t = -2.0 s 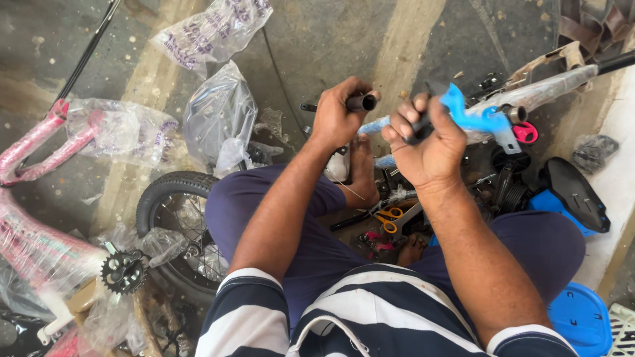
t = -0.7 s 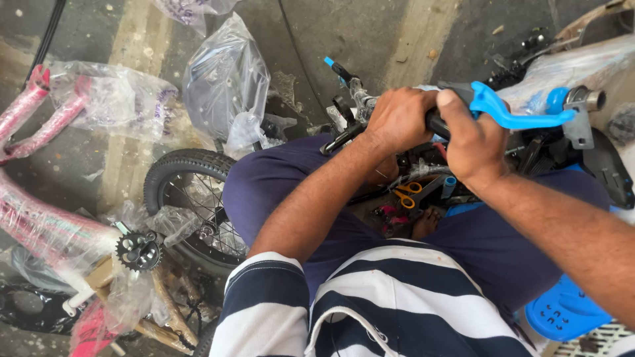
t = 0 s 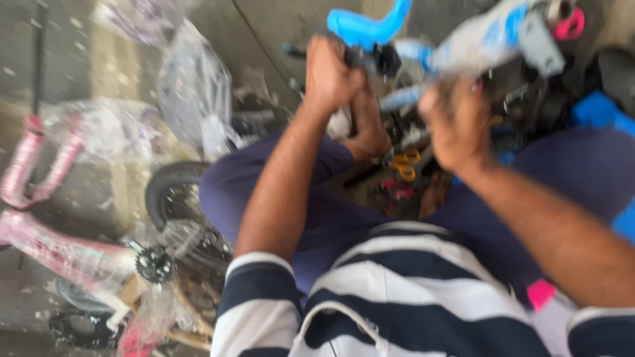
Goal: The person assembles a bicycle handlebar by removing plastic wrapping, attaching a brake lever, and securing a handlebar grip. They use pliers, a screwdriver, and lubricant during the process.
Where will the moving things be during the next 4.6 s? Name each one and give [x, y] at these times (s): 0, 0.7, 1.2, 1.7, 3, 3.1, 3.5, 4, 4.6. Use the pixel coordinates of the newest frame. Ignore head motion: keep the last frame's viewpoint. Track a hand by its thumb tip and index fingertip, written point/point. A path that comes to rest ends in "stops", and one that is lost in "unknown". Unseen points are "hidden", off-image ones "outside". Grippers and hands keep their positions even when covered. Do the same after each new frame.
black bicycle handlebar: [337, 67] [336, 75] [340, 70] [350, 73] [321, 57] [322, 59] [344, 82] [315, 73] [322, 82]
blue and black brake lever: [365, 30] [311, 33] [317, 34] [328, 38] [353, 95] [352, 105] [418, 125] [471, 121] [354, 101]
red-handled pliers: hidden [439, 135] [443, 175] [425, 105] hidden hidden [412, 150] stops
left hand: [360, 67]/[351, 64] [348, 41]/[344, 35] [353, 36]/[347, 25] [355, 43]/[344, 32] [346, 31]/[332, 32] [348, 32]/[333, 34] [356, 77]/[376, 51] [355, 104]/[370, 96] [336, 92]/[336, 79]
right hand: [425, 104]/[430, 98] [434, 145]/[448, 142] [447, 189]/[434, 166] [404, 112]/[417, 44] [353, 112]/[364, 91] [354, 114]/[362, 104] [425, 122]/[419, 113] [474, 119]/[474, 108] [395, 124]/[402, 119]

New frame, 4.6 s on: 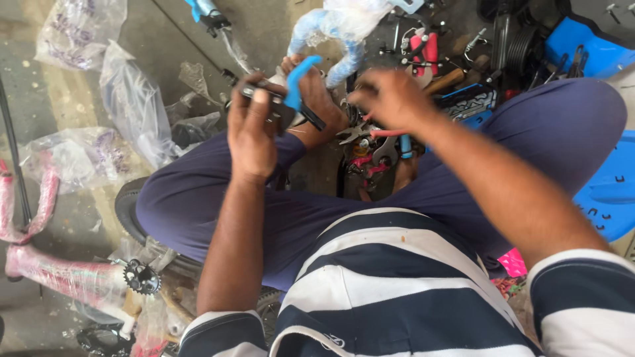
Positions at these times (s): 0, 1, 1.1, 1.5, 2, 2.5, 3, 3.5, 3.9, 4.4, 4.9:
blue and black brake lever: [290, 91] [323, 93] [322, 95] [293, 118] [248, 154] [253, 168] [253, 162] [285, 148] [311, 137] [317, 102] [323, 106]
red-handled screwdriver: [432, 50] [410, 54] [442, 65] [365, 146] [394, 163] [351, 168] [360, 164] [381, 122] [354, 103] [370, 137] [381, 144]
left hand: [262, 89]/[265, 73] [307, 83]/[301, 57] [308, 82]/[302, 54] [351, 149]/[368, 138] [233, 149]/[239, 139] [320, 172]/[325, 160] [322, 169]/[324, 155] [320, 139]/[307, 115] [338, 139]/[314, 104] [328, 108]/[299, 84] [339, 115]/[319, 89]
right hand: [356, 95]/[365, 86] [425, 21]/[434, 23] [456, 18]/[452, 19] [395, 161]/[385, 141] [396, 165]/[395, 139] [371, 167]/[365, 143] [375, 167]/[369, 148] [379, 140]/[378, 116] [344, 136]/[354, 114] [389, 152]/[380, 125] [400, 137]/[381, 130]

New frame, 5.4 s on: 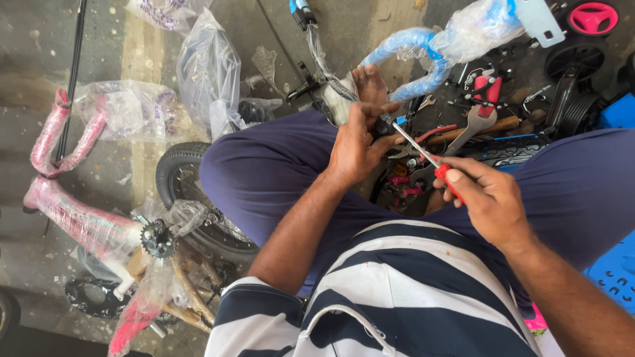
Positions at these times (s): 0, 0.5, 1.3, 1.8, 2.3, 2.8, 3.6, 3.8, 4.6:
black bicycle handlebar: [331, 79] [331, 79] [331, 79] [331, 79] [331, 79] [331, 79] [331, 79] [331, 79] [333, 66]
blue and black brake lever: [387, 125] [385, 122] [389, 121] [387, 115] [390, 120] [386, 120] [396, 175] [458, 118] [466, 157]
red-handled screwdriver: [435, 165] [432, 161] [432, 157] [422, 158] [424, 141] [425, 140] [423, 115] stops
left hand: [400, 137]/[376, 112] [396, 135]/[375, 114] [398, 133]/[375, 114] [394, 130]/[374, 108] [400, 126]/[380, 109] [398, 127]/[377, 111] [388, 150]/[392, 112] [376, 137]/[382, 119] [391, 57]/[358, 58]
right hand: [449, 172]/[441, 155] [441, 173]/[439, 155] [439, 168]/[441, 151] [435, 171]/[431, 149] [441, 165]/[437, 144] [443, 157]/[438, 143] [416, 164]/[410, 145] [433, 153]/[431, 134] [436, 154]/[426, 152]

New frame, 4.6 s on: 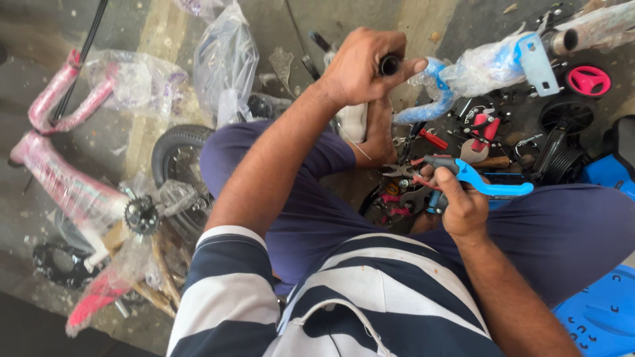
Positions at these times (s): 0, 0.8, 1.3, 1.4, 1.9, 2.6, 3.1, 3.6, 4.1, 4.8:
black bicycle handlebar: [362, 71] [344, 98] [348, 100] [346, 102] [368, 84] [363, 81] [362, 80] [364, 82] [366, 94] [362, 97]
blue and black brake lever: [470, 177] [463, 88] [435, 115] [416, 137] [396, 106] [386, 94] [393, 80] [382, 83] [362, 92] [357, 88]
red-handled pliers: [413, 171] [413, 171] [413, 171] [413, 171] [413, 171] [424, 168] [497, 128] [571, 141] [458, 127] [407, 152]
left hand: [419, 73]/[387, 69] [403, 114]/[403, 101] [409, 127]/[398, 115] [413, 127]/[397, 114] [410, 99]/[388, 85] [394, 93]/[384, 78] [398, 84]/[384, 78] [392, 90]/[390, 77] [392, 98]/[389, 84] [397, 102]/[389, 85]
right hand: [444, 169]/[433, 166] [443, 62]/[433, 87] [385, 115]/[403, 113] [378, 128]/[402, 120] [422, 129]/[447, 109] [436, 182]/[441, 175] [459, 175]/[509, 141] [444, 144]/[473, 98] [471, 170]/[461, 119] [428, 154]/[415, 127]

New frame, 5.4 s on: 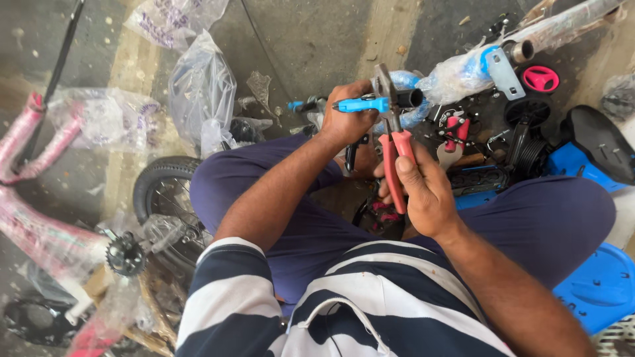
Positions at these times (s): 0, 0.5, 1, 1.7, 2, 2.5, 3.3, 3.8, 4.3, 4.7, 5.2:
black bicycle handlebar: [355, 109] [363, 102] [334, 86] [332, 90] [332, 98] [330, 95] [343, 102] [354, 117] [363, 129] [358, 148] [362, 151]
blue and black brake lever: [363, 103] [358, 109] [363, 122] [353, 117] [345, 125] [346, 129] [370, 135] [384, 154] [394, 169] [398, 185] [403, 180]
red-handled pliers: [394, 137] [392, 147] [391, 190] [402, 194] stops
blue and grey handlebar grip: hidden hidden hidden hidden hidden hidden [477, 162] [471, 186] [484, 203] [477, 215] [477, 209]
large steel wrench: [447, 159] [447, 159] [447, 159] [451, 175] [429, 186] [438, 176] [443, 176] stops
left hand: [377, 106]/[375, 92] [383, 101]/[381, 88] [393, 90]/[366, 90] [383, 94]/[361, 91] [381, 102]/[355, 100] [376, 102]/[364, 97] [400, 111]/[377, 107] [412, 136]/[392, 130] [417, 143]/[406, 137] [418, 163]/[405, 158] [422, 169]/[401, 164]
right hand: [411, 169]/[397, 142] [407, 174]/[393, 148] [395, 203]/[401, 182] [467, 136]/[459, 144] [437, 166]/[437, 156] [408, 190]/[407, 185] [490, 178]/[500, 167] [459, 193]/[475, 172] [470, 203]/[484, 181] [465, 211]/[486, 190] [470, 214]/[491, 190]

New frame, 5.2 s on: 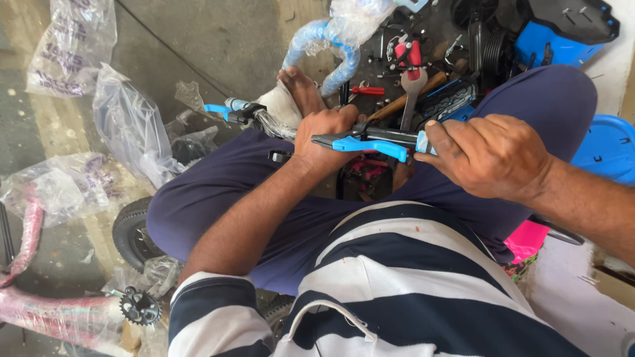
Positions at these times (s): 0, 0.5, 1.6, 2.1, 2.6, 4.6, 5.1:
black bicycle handlebar: [302, 133] [297, 134] [317, 141] [311, 145] [309, 132] hidden hidden
blue and black brake lever: [355, 143] [354, 138] [352, 157] [351, 159] [348, 157] hidden hidden
blue and grey handlebar grip: [437, 145] [431, 138] [426, 160] [431, 161] [421, 160] hidden hidden
left hand: [369, 124]/[348, 127] [366, 125]/[348, 126] [369, 141]/[357, 138] [368, 140]/[357, 136] [363, 139]/[354, 134] [366, 143]/[354, 142] [344, 151]/[336, 153]
right hand: [424, 157]/[435, 125] [424, 155]/[429, 120] [404, 173]/[425, 170] [418, 170]/[444, 150] [399, 172]/[411, 174] unknown

